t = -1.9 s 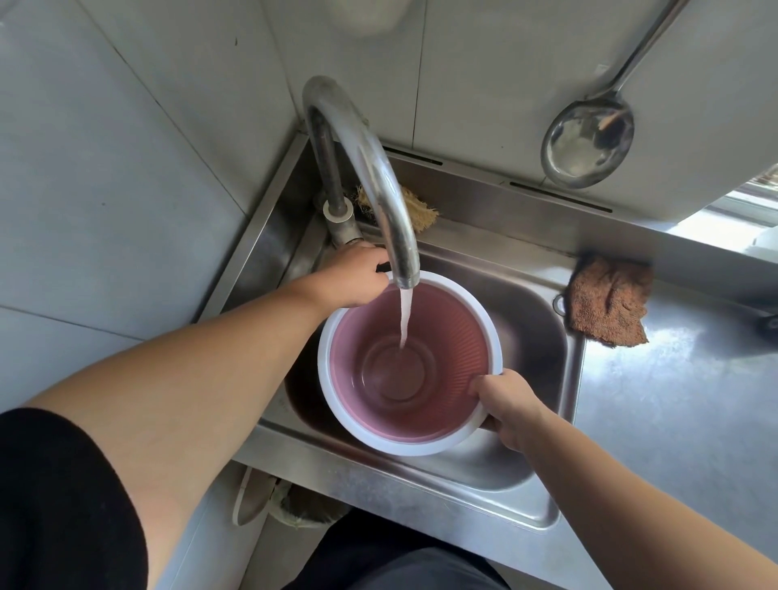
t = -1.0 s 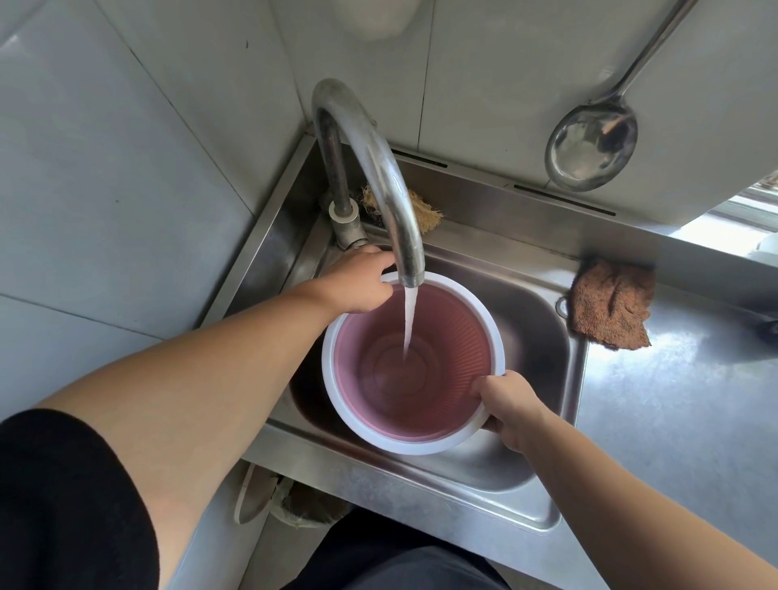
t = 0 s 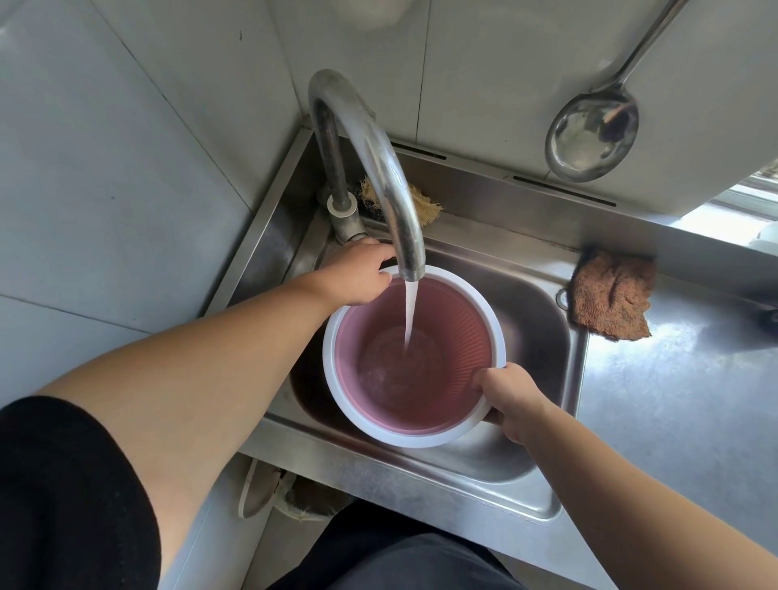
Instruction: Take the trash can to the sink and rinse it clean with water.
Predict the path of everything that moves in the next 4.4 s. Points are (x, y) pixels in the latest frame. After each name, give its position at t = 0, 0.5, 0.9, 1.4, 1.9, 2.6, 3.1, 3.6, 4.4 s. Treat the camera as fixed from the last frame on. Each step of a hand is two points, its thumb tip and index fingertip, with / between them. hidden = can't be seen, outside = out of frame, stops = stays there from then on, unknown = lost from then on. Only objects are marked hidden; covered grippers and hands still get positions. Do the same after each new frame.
pink ribbed trash can with white rim: (413, 356) (414, 357) (414, 357) (414, 357) (414, 358) (414, 357) (419, 358) (453, 348) (456, 363)
left hand: (386, 274)/(400, 251) (388, 273)/(401, 250) (389, 272)/(399, 254) (404, 261)/(393, 260) (396, 256)/(382, 264) (390, 234)/(380, 249) (339, 309)/(340, 335) (363, 291)/(370, 307) (351, 340)/(366, 361)
right hand: (476, 387)/(466, 377) (476, 388)/(468, 378) (476, 387)/(467, 378) (476, 387)/(467, 378) (477, 387)/(467, 378) (477, 388)/(467, 376) (486, 374)/(484, 376) (534, 351)/(531, 358) (541, 360)/(552, 377)

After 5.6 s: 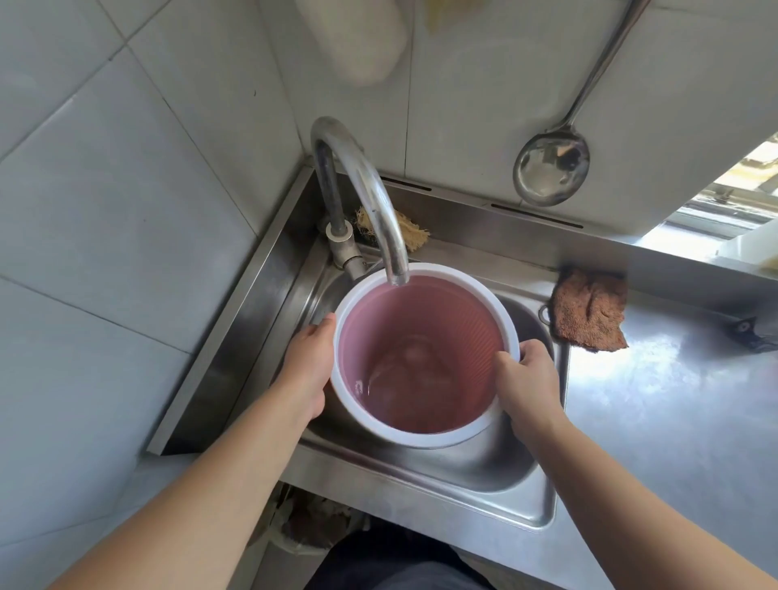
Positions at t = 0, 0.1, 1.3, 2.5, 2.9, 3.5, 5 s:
pink ribbed trash can with white rim: (424, 355) (425, 362) (448, 359) (458, 346) (463, 348) (462, 341) (519, 402)
left hand: (331, 316)/(341, 325) (333, 321)/(344, 332) (351, 322)/(373, 335) (364, 322)/(384, 334) (363, 318)/(388, 336) (362, 323)/(381, 339) (426, 407)/(455, 409)
right hand: (503, 357)/(505, 361) (502, 366)/(508, 372) (526, 358)/(527, 360) (537, 333)/(541, 335) (542, 335)/(543, 339) (553, 294)/(561, 316) (478, 276)/(501, 303)

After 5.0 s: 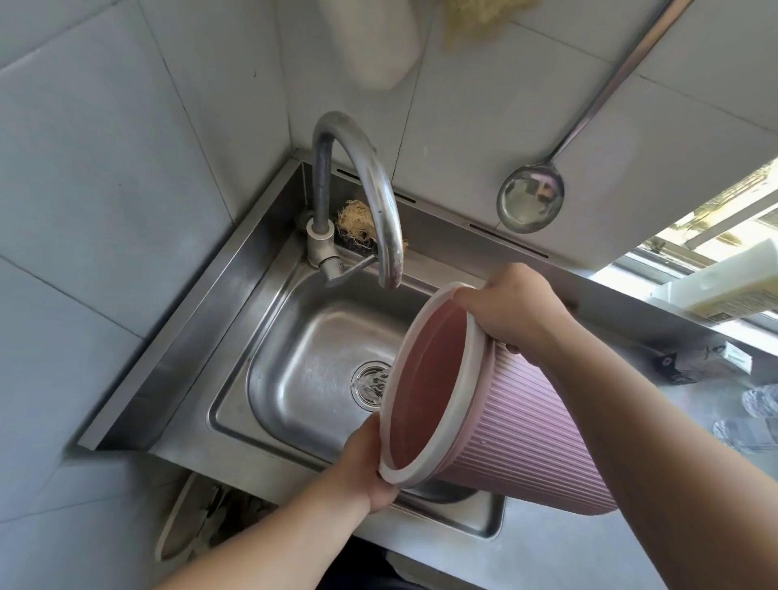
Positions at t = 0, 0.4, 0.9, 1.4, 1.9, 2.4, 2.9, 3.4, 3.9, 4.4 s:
pink ribbed trash can with white rim: (486, 414) (485, 415) (493, 420) (490, 427) (496, 423) (454, 371) (416, 365) (407, 374) stops
brown cleaning cloth: (561, 322) (561, 322) (561, 322) (561, 322) (561, 322) (561, 322) (561, 322) (561, 322) (554, 315) (554, 292)
left hand: (392, 414)/(420, 418) (401, 438)/(413, 444) (416, 462)/(413, 468) (423, 472)/(423, 473) (410, 454)/(405, 453) (333, 365)/(358, 376) (324, 315)/(341, 344) (339, 322)/(345, 348) stops
right hand: (463, 290)/(481, 317) (450, 303)/(464, 312) (438, 307)/(446, 316) (433, 310)/(437, 320) (444, 293)/(460, 304) (487, 272)/(501, 292) (499, 342)/(512, 369) (488, 357)/(499, 364) (499, 342)/(539, 309) (540, 311)/(525, 313)

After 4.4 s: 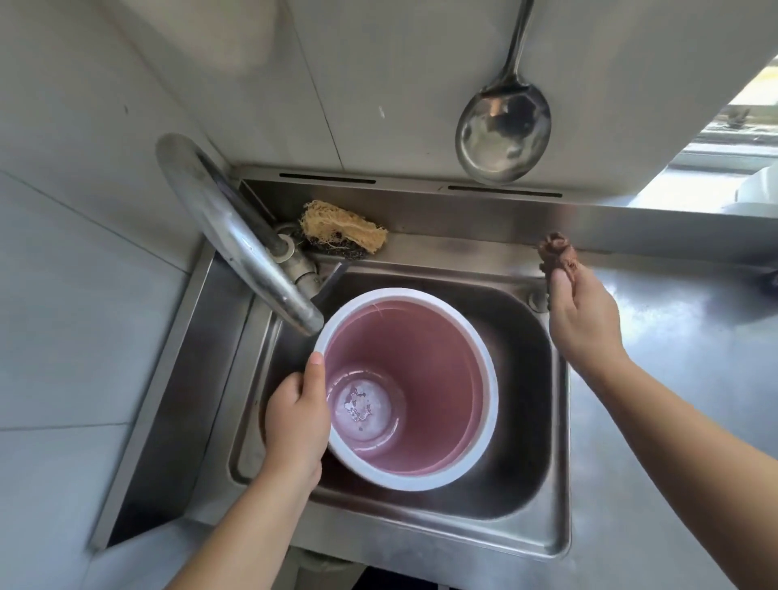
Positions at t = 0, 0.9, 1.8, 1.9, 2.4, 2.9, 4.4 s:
pink ribbed trash can with white rim: (404, 389) (408, 390) (403, 395) (408, 398) (400, 390) (397, 389) (399, 407)
brown cleaning cloth: (558, 258) (394, 319) (369, 456) (387, 452) (404, 350) (386, 339) hidden
left hand: (311, 352)/(332, 379) (305, 352)/(339, 376) (306, 329)/(327, 371) (318, 328)/(331, 375) (312, 323)/(331, 369) (308, 321)/(326, 365) (313, 346)/(322, 392)
right hand: (561, 273)/(545, 277) (380, 300)/(391, 321) (378, 451)/(389, 462) (400, 450)/(410, 449) (424, 372)/(408, 349) (414, 361)/(393, 340) (329, 423)/(336, 436)

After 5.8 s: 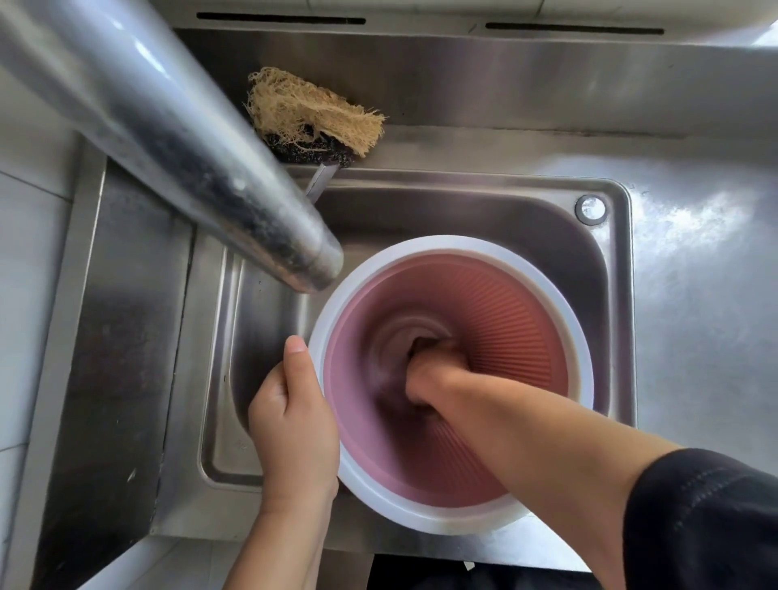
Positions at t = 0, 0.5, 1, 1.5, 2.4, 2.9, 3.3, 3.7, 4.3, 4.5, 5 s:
pink ribbed trash can with white rim: (450, 382) (455, 383) (454, 375) (430, 377) (453, 397) (481, 402) (501, 430) (500, 413) (530, 414) (533, 409) (532, 402)
brown cleaning cloth: (424, 348) (376, 376) (380, 320) (377, 433) (405, 441) (423, 447) (457, 324) (456, 346) (454, 381) (488, 412) (487, 486)
left hand: (294, 339)/(321, 381) (298, 336)/(328, 378) (294, 330)/(332, 370) (269, 315)/(311, 362) (367, 297)/(366, 377) (413, 306)/(397, 377) (447, 309)/(415, 389) (426, 286)/(404, 372) (476, 286)/(437, 364) (477, 280)/(440, 359) (480, 266)/(439, 343)
right hand: (418, 376)/(429, 344) (368, 354)/(366, 368) (404, 290)/(388, 302) (387, 446)/(405, 452) (387, 347)/(384, 319) (378, 420)/(392, 437) (478, 368)/(453, 349) (431, 316)/(412, 314) (480, 397)/(460, 392) (527, 440)/(507, 439) (509, 520)/(524, 525)

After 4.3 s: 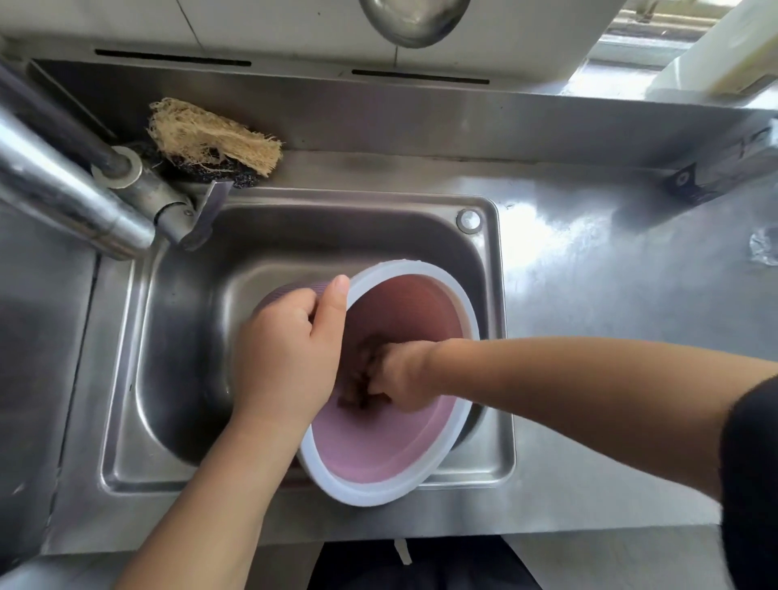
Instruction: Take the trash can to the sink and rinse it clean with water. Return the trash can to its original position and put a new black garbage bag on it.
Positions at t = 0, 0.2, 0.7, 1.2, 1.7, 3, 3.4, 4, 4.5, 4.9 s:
pink ribbed trash can with white rim: (383, 381) (388, 377) (391, 373) (347, 358) (329, 353) (362, 391) (564, 425) outside outside outside
brown cleaning cloth: (361, 377) (386, 400) (357, 450) (512, 249) (520, 189) (548, 205) (548, 205) (548, 205) hidden hidden
left hand: (336, 277)/(303, 344) (338, 272)/(306, 340) (340, 261)/(309, 327) (232, 258)/(257, 317) (185, 282)/(227, 306) (290, 371)/(271, 383) (523, 442)/(465, 426) unknown
right hand: (385, 389)/(372, 388) (420, 422)/(407, 425) (382, 483)/(392, 483) (535, 277)/(523, 268) (489, 232)/(517, 192) outside outside outside outside outside

